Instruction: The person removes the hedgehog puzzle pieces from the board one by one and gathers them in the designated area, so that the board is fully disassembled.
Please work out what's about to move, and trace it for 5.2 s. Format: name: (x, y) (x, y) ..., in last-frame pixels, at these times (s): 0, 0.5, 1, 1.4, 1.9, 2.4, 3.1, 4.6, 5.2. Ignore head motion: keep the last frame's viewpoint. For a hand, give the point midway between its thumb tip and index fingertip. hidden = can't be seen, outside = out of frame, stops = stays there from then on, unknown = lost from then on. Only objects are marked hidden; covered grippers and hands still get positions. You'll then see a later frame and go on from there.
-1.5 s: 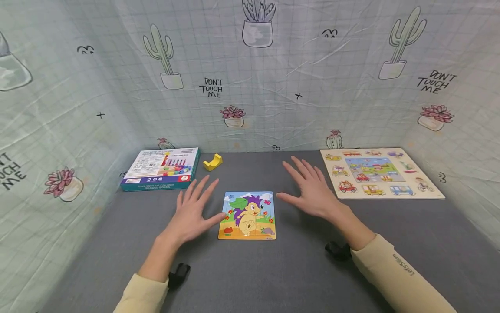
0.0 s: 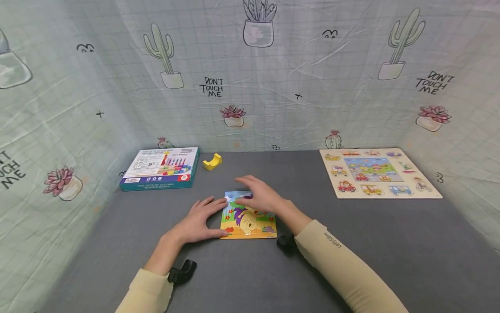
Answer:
blue sky and green tree corner puzzle piece: (233, 198) (233, 198) (233, 198) (233, 199) (233, 198) (233, 197) (252, 187) (281, 188) (281, 189)
right hand: (233, 192) (232, 197) (230, 202) (231, 202) (230, 199) (231, 195) (249, 185) (279, 185) (281, 187)

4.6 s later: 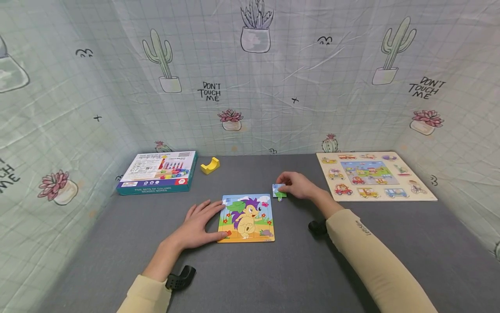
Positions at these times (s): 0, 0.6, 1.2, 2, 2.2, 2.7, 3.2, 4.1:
right hand: (277, 187) (278, 190) (277, 193) (276, 193) (275, 190) (259, 188) (245, 195) (242, 206)

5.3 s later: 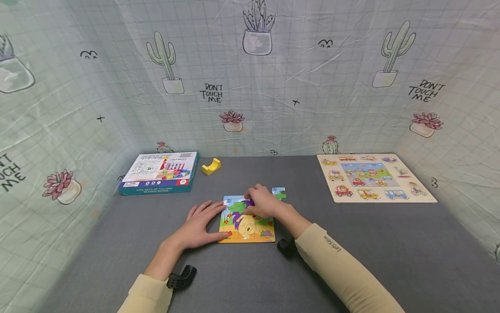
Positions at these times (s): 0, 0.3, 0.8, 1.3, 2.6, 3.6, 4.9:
green tree and purple spines puzzle piece: (246, 203) (246, 202) (247, 201) (247, 201) (246, 198) (274, 183) (296, 191)
right hand: (242, 205) (242, 205) (242, 204) (243, 201) (245, 196) (275, 179) (296, 187)

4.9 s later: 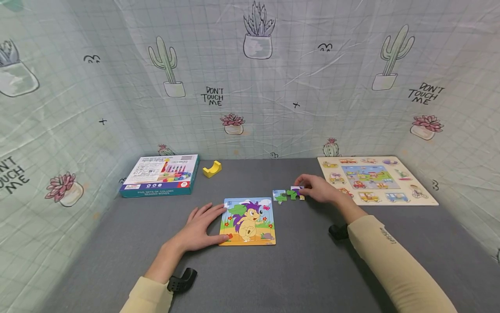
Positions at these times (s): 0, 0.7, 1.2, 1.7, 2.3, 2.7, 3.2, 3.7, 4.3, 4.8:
right hand: (296, 189) (296, 194) (297, 194) (297, 194) (296, 193) (296, 193) (294, 187) (277, 192) (259, 201) (256, 207)

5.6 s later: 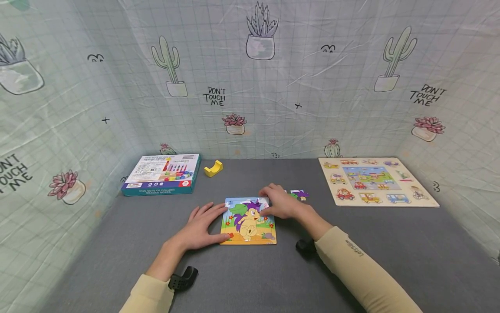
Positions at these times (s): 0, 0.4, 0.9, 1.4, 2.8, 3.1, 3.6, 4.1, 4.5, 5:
cloud and pink butterfly corner puzzle piece: (263, 203) (263, 203) (263, 203) (269, 196) (310, 189) (315, 191) (315, 192) stops
right hand: (257, 206) (258, 204) (259, 202) (265, 195) (308, 187) (313, 189) (312, 191) stops

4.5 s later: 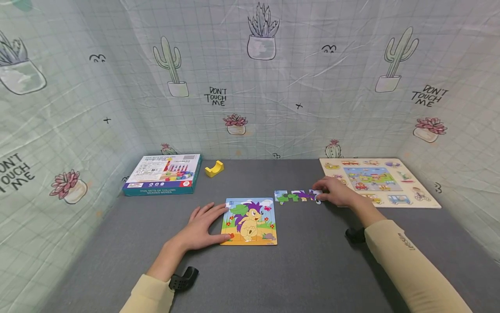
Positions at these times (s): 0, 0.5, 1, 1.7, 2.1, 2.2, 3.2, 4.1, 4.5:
right hand: (313, 194) (313, 194) (312, 188) (281, 179) (259, 188) (253, 193) (234, 218) stops

